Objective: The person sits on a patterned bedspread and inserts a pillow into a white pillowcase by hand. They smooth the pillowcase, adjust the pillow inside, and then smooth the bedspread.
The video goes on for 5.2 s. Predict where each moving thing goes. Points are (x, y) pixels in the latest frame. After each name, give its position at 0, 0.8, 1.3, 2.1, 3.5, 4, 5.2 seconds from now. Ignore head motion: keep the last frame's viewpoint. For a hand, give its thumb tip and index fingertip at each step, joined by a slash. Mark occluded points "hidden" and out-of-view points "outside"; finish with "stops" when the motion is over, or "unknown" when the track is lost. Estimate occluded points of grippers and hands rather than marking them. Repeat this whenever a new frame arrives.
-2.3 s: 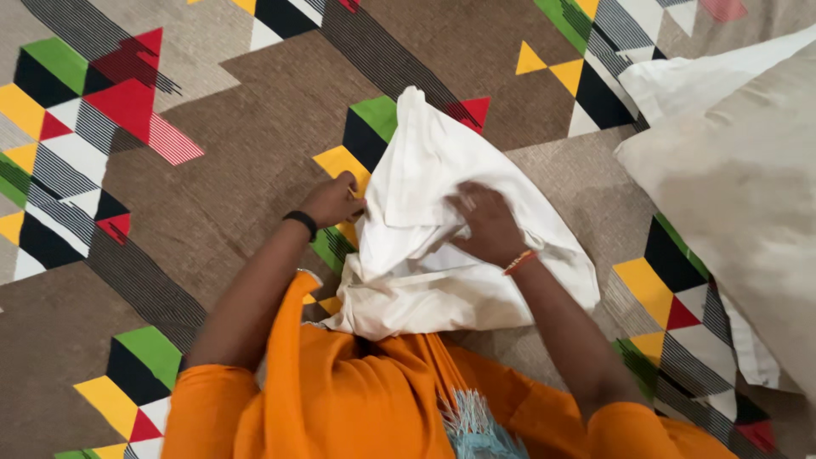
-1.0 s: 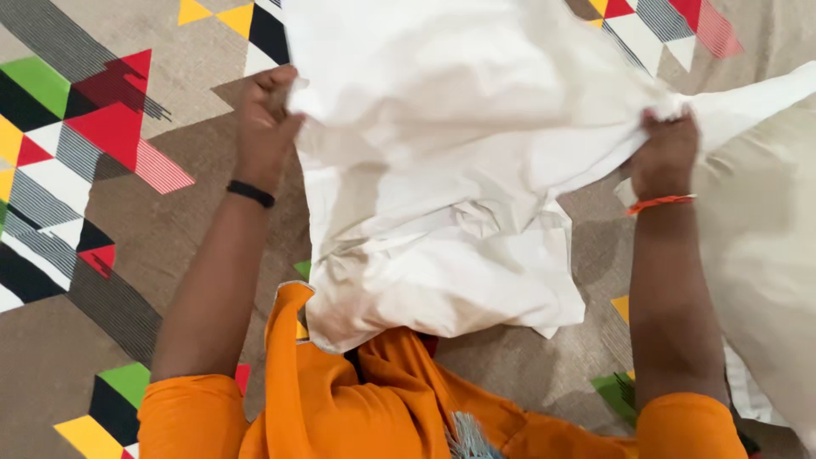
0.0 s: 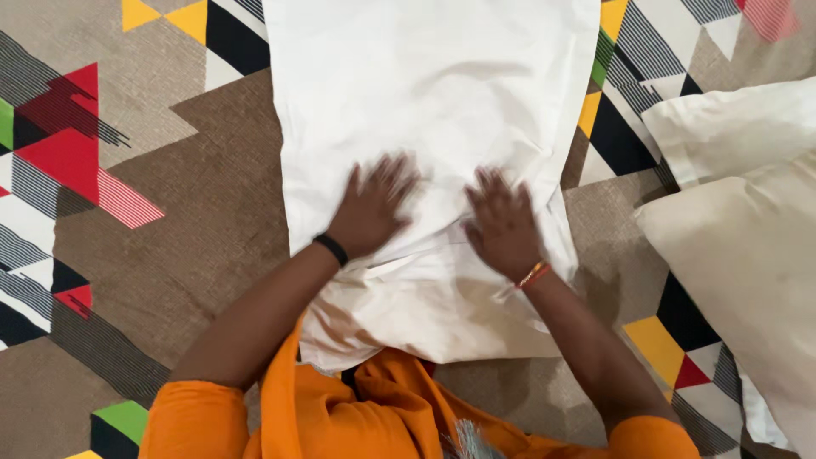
white pillowcase: (431, 147) (480, 281) (455, 368) (490, 435) (506, 400) (499, 338) (497, 244)
left hand: (406, 216)/(408, 167) (388, 334)/(379, 286) (349, 379)/(346, 349) (294, 314)/(299, 307) (310, 384)/(303, 374) (364, 318)/(355, 289) (417, 234)/(401, 203)
right hand: (469, 218)/(478, 180) (527, 330)/(542, 293) (628, 308)/(641, 292) (630, 292)/(621, 273) (573, 275)/(583, 269) (552, 226)/(570, 215) (527, 244)/(563, 211)

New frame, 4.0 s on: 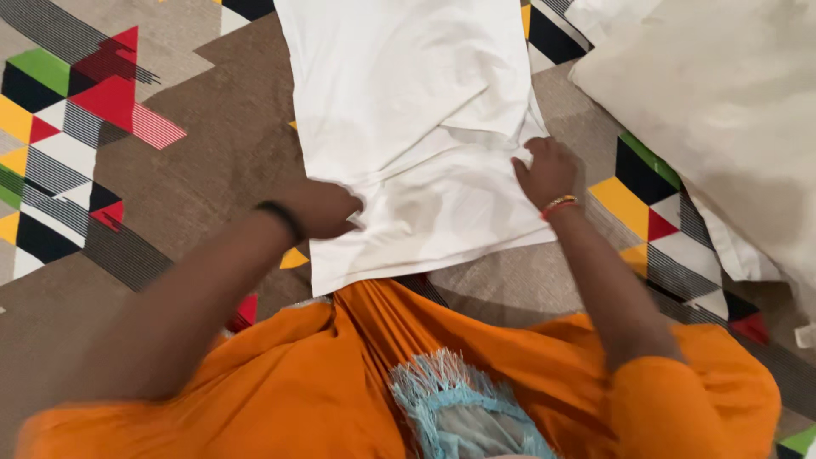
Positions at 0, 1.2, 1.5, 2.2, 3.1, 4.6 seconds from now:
white pillowcase: (414, 115) (428, 108) (422, 109) (439, 110) (341, 99) (341, 99)
left hand: (354, 229)/(347, 212) (404, 191)/(388, 167) (468, 216)/(457, 180) (494, 236)/(492, 206) (479, 227)/(477, 199) (525, 195)/(523, 161)
right hand: (516, 162)/(529, 150) (503, 190)/(528, 157) (504, 190)/(524, 160) (605, 168)/(644, 138) (679, 158)/(739, 118) (636, 145)/(689, 97)

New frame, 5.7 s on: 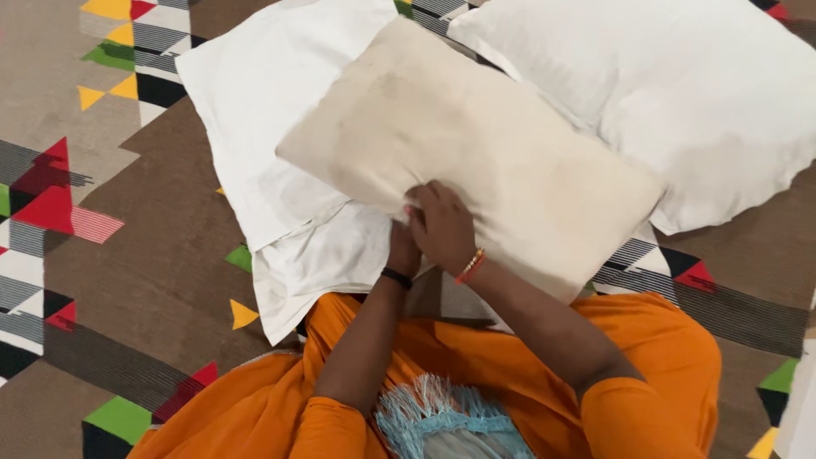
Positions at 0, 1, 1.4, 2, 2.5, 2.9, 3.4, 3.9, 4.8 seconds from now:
beige stained pillow: (472, 159) (393, 179) (394, 178) (395, 176) (377, 198) (392, 191) (386, 185) (371, 202) (397, 180)
left hand: (425, 212)/(422, 199) (443, 215)/(420, 170) (421, 209)/(396, 173) (374, 193)/(336, 189) (366, 191)/(335, 173) (399, 210)/(359, 181) (389, 204)/(337, 186) (420, 236)/(364, 195) (422, 223)/(403, 185)
right hand: (413, 214)/(412, 197) (457, 183)/(471, 143) (421, 215)/(421, 174) (509, 151)/(533, 137) (480, 160)/(495, 135) (453, 162)/(468, 122) (485, 152)/(524, 122) (452, 195)/(456, 153) (413, 180)/(423, 151)

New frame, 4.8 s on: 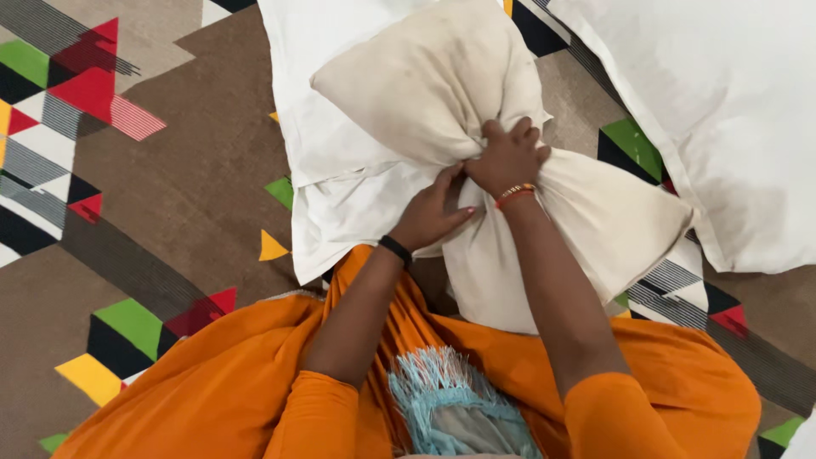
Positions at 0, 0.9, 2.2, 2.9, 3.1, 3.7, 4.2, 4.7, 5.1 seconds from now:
white pillowcase: (334, 140) (334, 140) (410, 71) (422, 45) (423, 50) (413, 14) (409, 46) (379, 23) (410, 46)
beige stained pillow: (504, 166) (552, 147) (614, 159) (519, 234) (505, 241) (542, 214) (519, 221) (587, 184) (521, 234)
left hand: (470, 212)/(459, 168) (487, 201)/(490, 178) (454, 146)/(455, 130) (376, 61)/(375, 53) (399, 48)/(385, 51) (377, 27)/(368, 33) (366, 31)/(343, 51) (391, 58)/(373, 65) (367, 94)/(369, 70)
right hand: (469, 165)/(486, 138) (548, 141)/(562, 134) (615, 169)/(632, 147) (527, 272)/(535, 255) (519, 273)/(519, 256) (556, 244)/(560, 225) (538, 260)/(547, 244) (590, 212)/(600, 191) (543, 269)/(550, 251)

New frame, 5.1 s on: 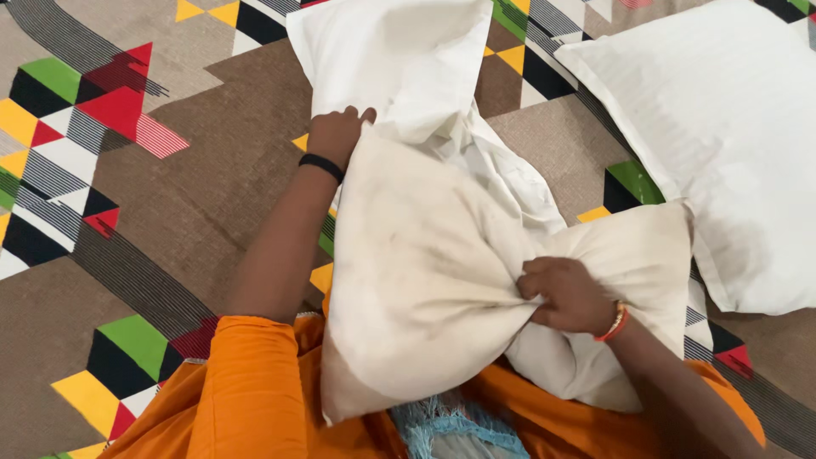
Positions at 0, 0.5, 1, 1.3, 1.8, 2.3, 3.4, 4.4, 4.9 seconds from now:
white pillowcase: (414, 96) (380, 98) (418, 100) (400, 70) (390, 87) (376, 71) (415, 86) (409, 84) (405, 83)
beige stained pillow: (510, 274) (564, 257) (521, 284) (542, 260) (540, 238) (526, 242) (530, 209) (519, 191) (532, 199)
left hand: (364, 132)/(367, 110) (390, 160)/(395, 153) (405, 83)/(402, 74) (420, 97)/(411, 94) (490, 102)/(489, 96) (464, 88)/(450, 82) (340, 167)/(321, 158) (347, 169)/(344, 159) (360, 190)/(361, 179)
right hand: (532, 309)/(538, 291) (575, 296)/(582, 277) (545, 317)/(547, 300) (551, 291)/(557, 273) (529, 262)/(535, 247) (521, 263)/(527, 250) (477, 214)/(509, 170) (457, 194)/(424, 160) (441, 180)/(411, 152)

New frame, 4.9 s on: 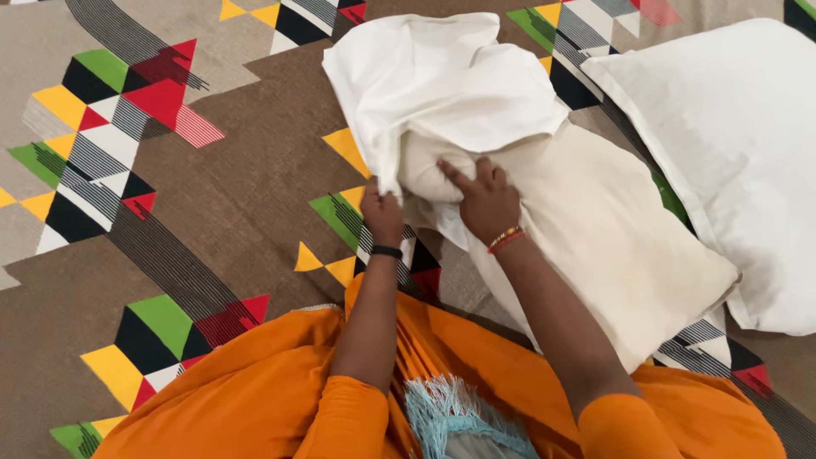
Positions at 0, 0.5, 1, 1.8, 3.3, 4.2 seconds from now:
white pillowcase: (440, 89) (447, 120) (452, 109) (458, 133) (512, 146) (535, 144)
beige stained pillow: (561, 217) (550, 222) (545, 214) (551, 231) (555, 257) (559, 250)
left hand: (386, 193)/(387, 182) (436, 233)/(418, 233) (468, 191)/(458, 168) (543, 182)/(551, 124) (505, 249)/(495, 217) (470, 246)/(458, 198)
right hand: (469, 190)/(440, 160) (445, 210)/(449, 184) (522, 203)/(571, 158) (500, 226)/(508, 224) (587, 190)/(587, 171) (602, 183)/(615, 159)

